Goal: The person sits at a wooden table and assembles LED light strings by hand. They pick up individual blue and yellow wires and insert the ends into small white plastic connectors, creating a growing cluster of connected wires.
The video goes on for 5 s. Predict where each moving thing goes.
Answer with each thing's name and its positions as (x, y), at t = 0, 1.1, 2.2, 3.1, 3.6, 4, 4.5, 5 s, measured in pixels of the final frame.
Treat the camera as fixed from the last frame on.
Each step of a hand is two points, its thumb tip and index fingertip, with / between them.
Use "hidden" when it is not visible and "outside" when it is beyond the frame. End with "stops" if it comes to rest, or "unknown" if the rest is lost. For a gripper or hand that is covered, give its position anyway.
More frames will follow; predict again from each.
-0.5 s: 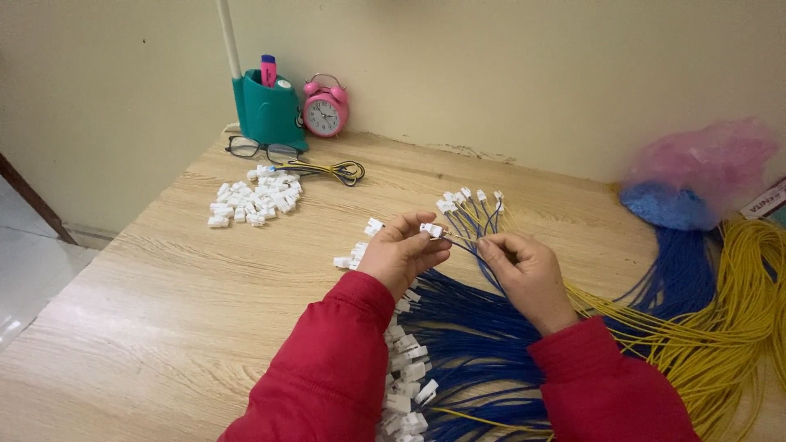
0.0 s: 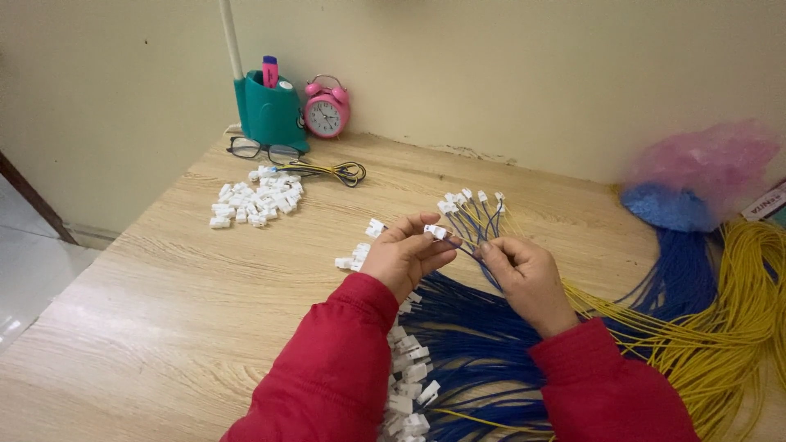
white connector with blue wire: (436, 232) (438, 235) (445, 238) stops
right hand: (483, 239)/(477, 255) (482, 242)/(479, 262) (481, 245)/(477, 263) (475, 253)/(473, 257) stops

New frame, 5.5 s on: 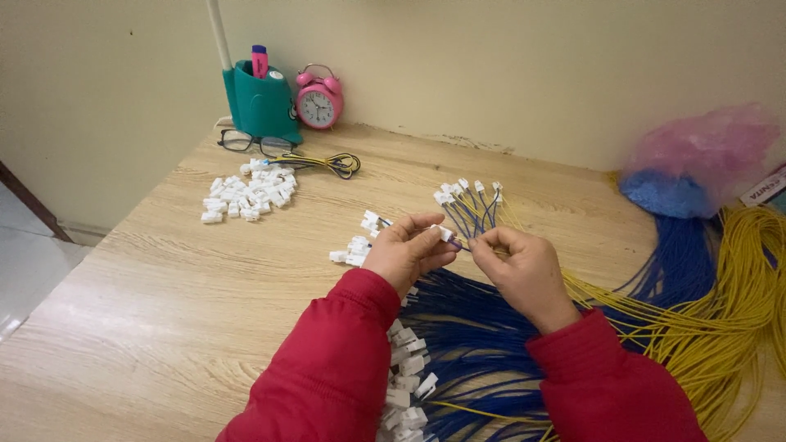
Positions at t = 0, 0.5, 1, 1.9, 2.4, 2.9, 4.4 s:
white connector with blue wire: (446, 235) (446, 236) (445, 236) (452, 242) (443, 200) stops
yellow wire: (468, 244) (469, 246) (469, 245) (469, 248) (488, 224) hidden hidden
white connector with blue wire: (370, 219) (370, 219) (370, 219) (370, 219) (370, 219) hidden (410, 208)
left hand: (440, 233)/(442, 220) (439, 234)/(442, 221) (440, 234)/(443, 222) (452, 243)/(454, 227) (424, 222)/(419, 196) (371, 207)/(369, 187) (396, 201)/(405, 196)
right hand: (475, 247)/(473, 250) (475, 244)/(473, 246) (472, 246)/(472, 247) (472, 248)/(467, 248) (537, 237)/(544, 224) (452, 260)/(445, 253) (502, 227)/(494, 238)

